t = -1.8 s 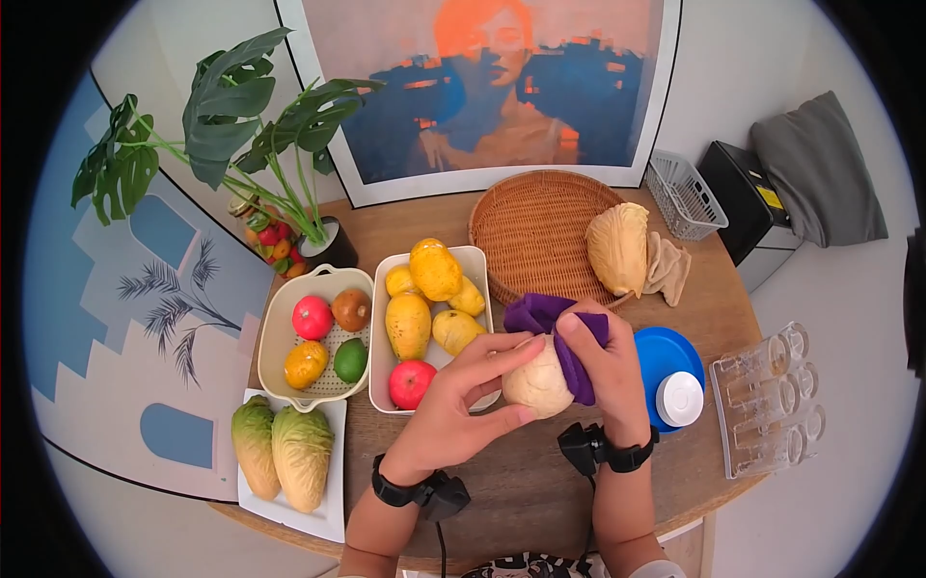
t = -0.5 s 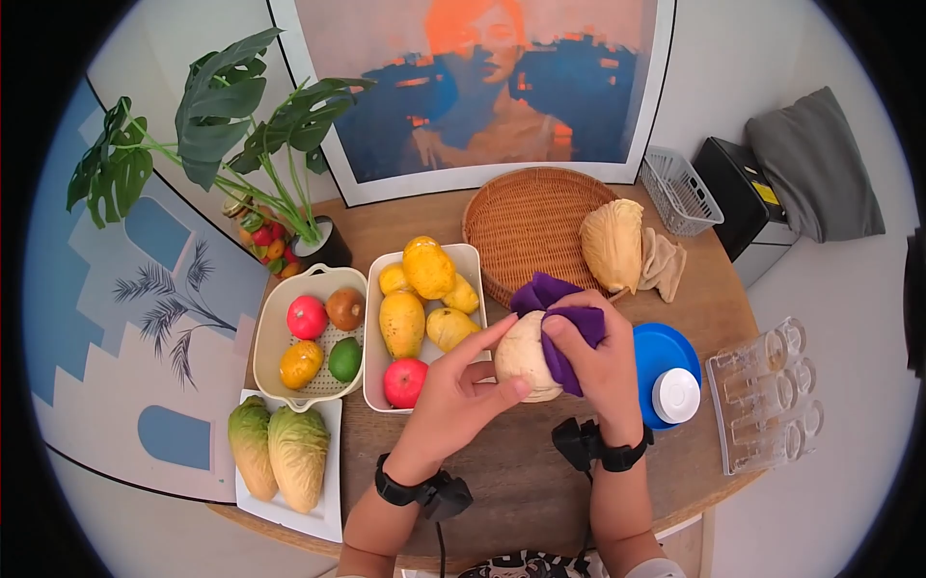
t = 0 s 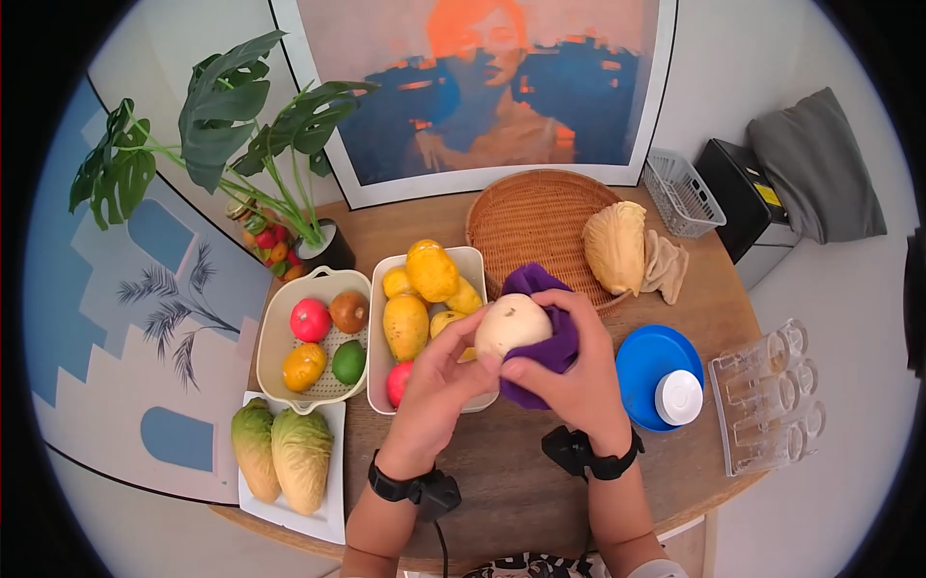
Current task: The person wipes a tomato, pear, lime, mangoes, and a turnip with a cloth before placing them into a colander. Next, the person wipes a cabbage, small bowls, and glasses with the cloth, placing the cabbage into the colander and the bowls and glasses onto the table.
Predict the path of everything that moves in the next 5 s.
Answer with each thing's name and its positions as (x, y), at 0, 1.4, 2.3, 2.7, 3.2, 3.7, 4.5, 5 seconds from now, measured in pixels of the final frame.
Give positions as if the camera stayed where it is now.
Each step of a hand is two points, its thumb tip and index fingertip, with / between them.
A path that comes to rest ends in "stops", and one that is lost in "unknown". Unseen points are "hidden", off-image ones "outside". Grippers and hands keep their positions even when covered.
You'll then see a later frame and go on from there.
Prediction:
white turnip: (514, 332) (523, 348) (530, 365) (506, 326) (538, 376) (517, 345) (540, 369) (516, 341)
purple cloth: (544, 329) (561, 325) (565, 316) (542, 326) (563, 327) (556, 325) (568, 320) (560, 325)
left hand: (494, 351)/(489, 309) (511, 373)/(504, 309) (535, 395)/(529, 330) (472, 331)/(482, 304) (527, 410)/(534, 333) (497, 356)/(493, 303) (537, 406)/(526, 317) (524, 379)/(501, 299)
right hand: (502, 368)/(537, 302) (528, 343)/(549, 306) (550, 314)/(564, 308) (498, 371)/(534, 297) (560, 315)/(558, 325) (536, 347)/(542, 309) (564, 313)/(566, 320) (533, 348)/(547, 305)

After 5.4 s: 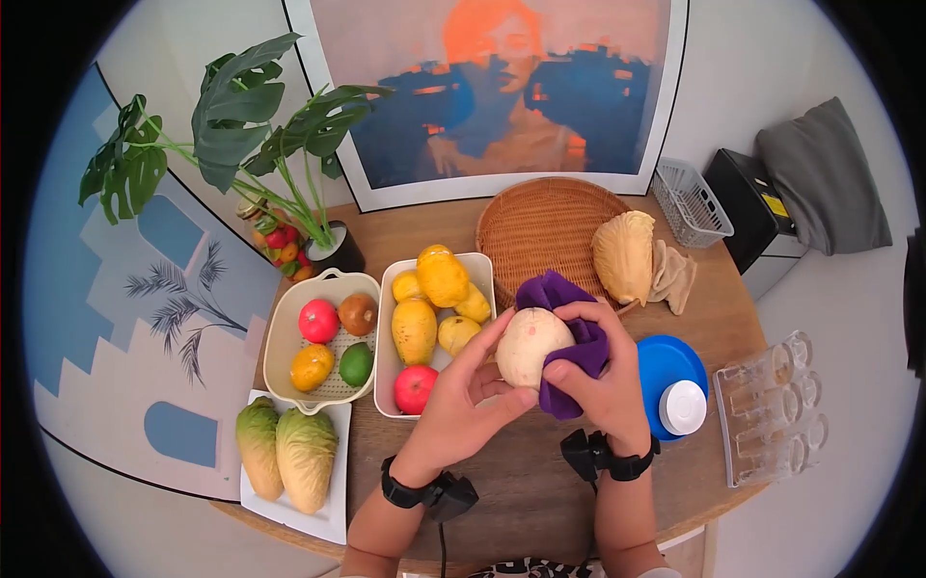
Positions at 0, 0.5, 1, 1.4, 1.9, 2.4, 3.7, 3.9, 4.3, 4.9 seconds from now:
white turnip: (534, 348) (548, 379) (528, 338) (548, 369) (545, 377) (526, 338) (551, 390) (551, 390) (522, 338) (553, 393)
left hand: (532, 391)/(507, 310) (544, 425)/(540, 333) (500, 350)/(499, 305) (540, 406)/(541, 329) (541, 420)/(553, 348) (502, 347)/(507, 315) (543, 429)/(554, 352) (541, 428)/(547, 345) (497, 352)/(499, 309) (536, 431)/(545, 344)
right hand: (539, 376)/(561, 316) (571, 332)/(568, 337) (522, 395)/(552, 301) (570, 326)/(577, 329) (570, 318)/(571, 336) (521, 389)/(549, 300) (555, 340)/(570, 342) (570, 327)/(567, 343) (515, 393)/(547, 304) (573, 324)/(571, 333)

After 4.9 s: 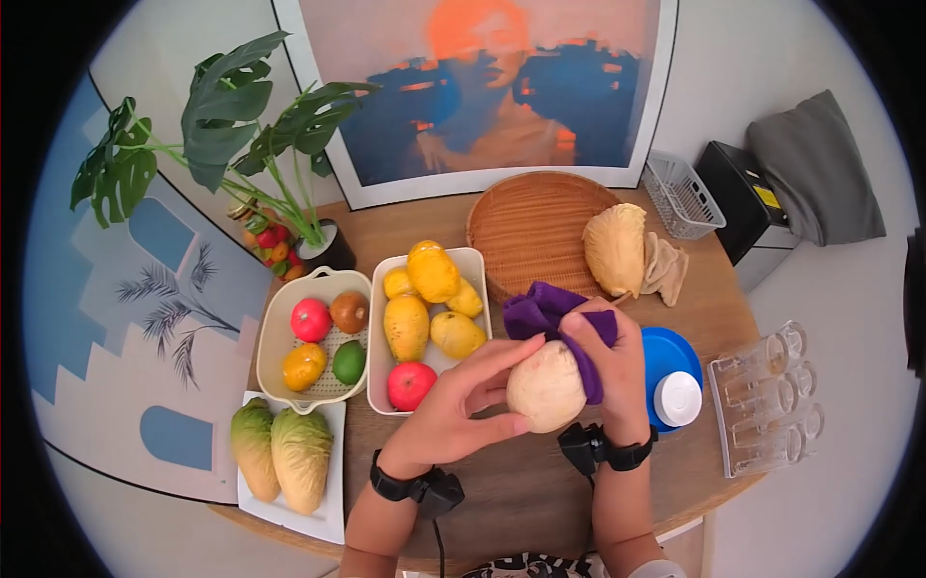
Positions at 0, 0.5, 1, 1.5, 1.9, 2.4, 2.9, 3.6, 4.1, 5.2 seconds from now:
white turnip: (547, 386) (539, 352) (536, 371) (520, 340) (537, 373) (522, 360) (505, 346) (509, 337) (519, 358) (318, 346)
purple cloth: (566, 325) (569, 324) (566, 323) (566, 326) (570, 320) (566, 324) (538, 337) (544, 323) (557, 323) (569, 325)
left hand: (531, 425)/(537, 336) (535, 380)/(519, 310) (525, 404)/(523, 321) (523, 380)/(501, 301) (541, 419)/(548, 341) (537, 407)/(494, 308) (516, 397)/(507, 309) (517, 386)/(509, 302) (542, 405)/(534, 329) (339, 349)/(312, 307)
right hand: (566, 316)/(564, 325) (543, 341)/(562, 311) (565, 327)/(559, 319) (526, 353)/(553, 305) (563, 324)/(570, 308) (564, 325)/(557, 314) (502, 372)/(533, 312) (499, 362)/(538, 300) (547, 324)/(551, 320) (590, 294)/(582, 307)

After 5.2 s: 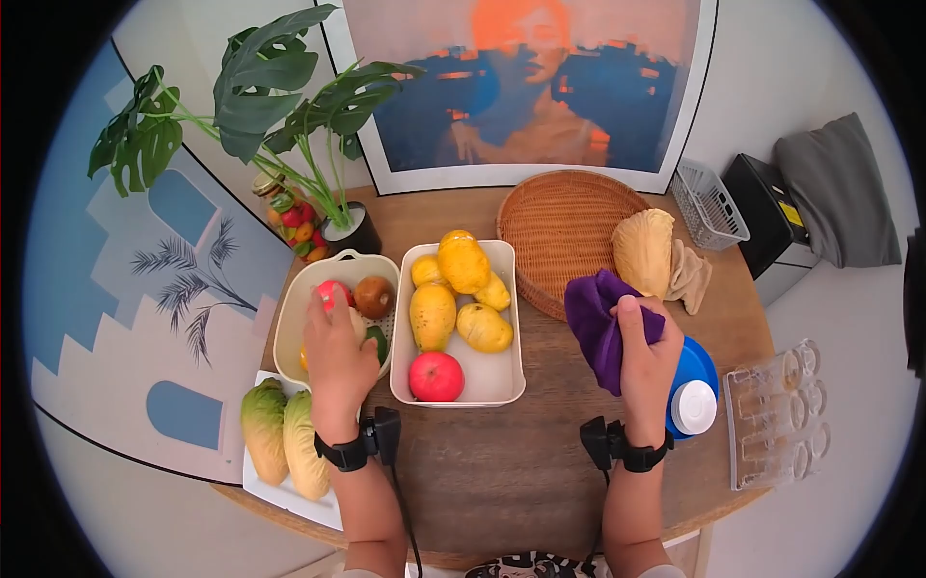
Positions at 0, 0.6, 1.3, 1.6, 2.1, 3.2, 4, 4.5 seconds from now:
purple cloth: (603, 325) (589, 331) (583, 306) (566, 307) (587, 316) (567, 321) (584, 317) (580, 333)
large red tomato: (435, 377) (441, 377) (511, 323) (529, 330) (554, 338) (531, 323) (545, 328) (550, 345)
left hand: (363, 334)/(339, 290) (459, 384)/(432, 360) (494, 312)/(496, 294) (503, 327)/(509, 308) (551, 379)/(528, 314) (533, 355)/(507, 303) (543, 366)/(522, 296) (547, 377)/(539, 302)
right hand: (627, 296)/(617, 308) (597, 307)/(595, 316) (552, 378)/(601, 276) (526, 385)/(560, 287) (584, 322)/(582, 300) (530, 377)/(561, 285) (586, 315)/(569, 291) (557, 360)/(560, 312)

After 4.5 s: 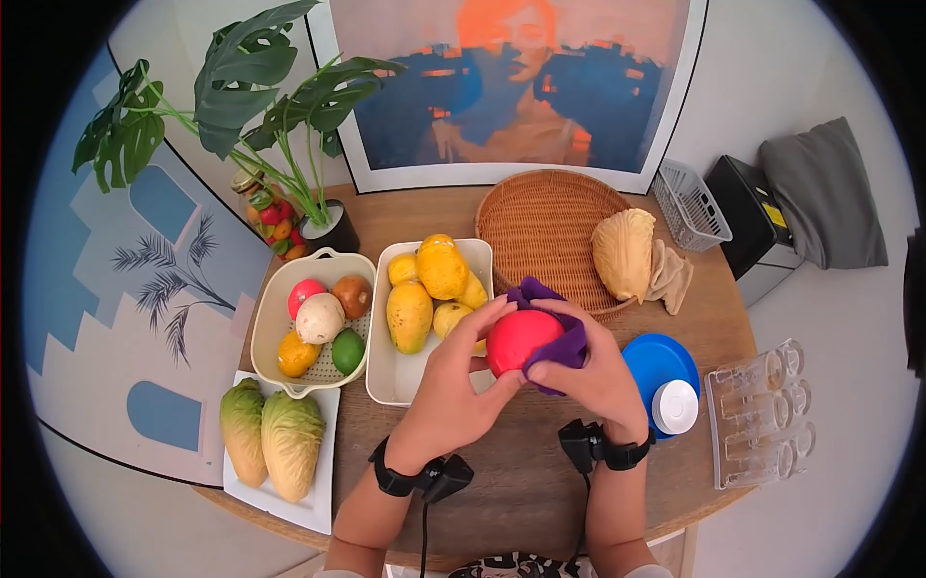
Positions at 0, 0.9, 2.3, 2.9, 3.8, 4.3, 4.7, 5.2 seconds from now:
purple cloth: (557, 332) (576, 328) (566, 334) (581, 325) (572, 316) (573, 310) (571, 313) (565, 318)
large red tomato: (525, 345) (540, 356) (530, 323) (557, 368) (535, 352) (545, 359) (546, 354) (531, 343)
left hand: (524, 377)/(516, 301) (526, 389)/(530, 309) (531, 355)/(505, 302) (548, 406)/(538, 323) (550, 394)/(536, 310) (552, 402)/(536, 309) (548, 407)/(536, 312) (540, 385)/(518, 301)
right hand: (534, 360)/(538, 312) (573, 320)/(554, 311) (544, 344)/(546, 295) (589, 307)/(572, 313) (574, 307)/(557, 309) (572, 315)/(568, 315) (575, 314)/(565, 305) (559, 320)/(553, 298)

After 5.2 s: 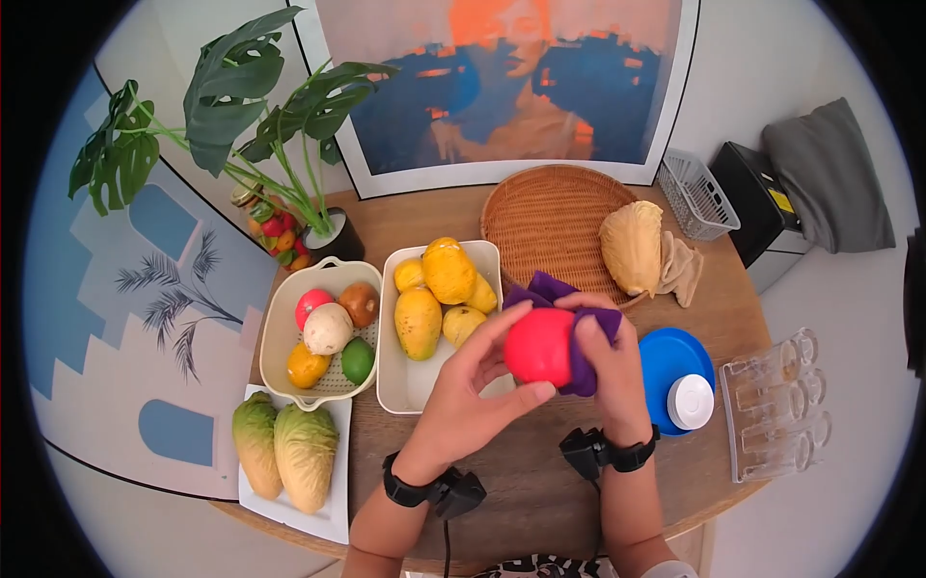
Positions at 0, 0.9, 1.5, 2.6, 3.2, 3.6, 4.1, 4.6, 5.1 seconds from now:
purple cloth: (577, 321) (574, 333) (584, 317) (589, 307) (604, 304) (562, 302) (575, 298) (563, 310) (586, 316)
large red tomato: (543, 348) (530, 328) (550, 350) (551, 346) (552, 347) (524, 322) (535, 324) (538, 337) (550, 341)
left hand: (553, 392)/(528, 306) (506, 336)/(510, 316) (549, 396)/(529, 304) (515, 335)/(536, 329) (536, 344)/(536, 322) (499, 328)/(496, 307) (498, 325)/(515, 306) (536, 383)/(528, 309) (542, 388)/(526, 304)
right hand: (571, 324)/(564, 301) (544, 346)/(557, 295) (583, 313)/(577, 310) (583, 328)/(602, 303) (595, 310)/(609, 310) (565, 369)/(574, 293) (564, 341)/(573, 289) (575, 317)/(562, 292) (600, 304)/(579, 299)

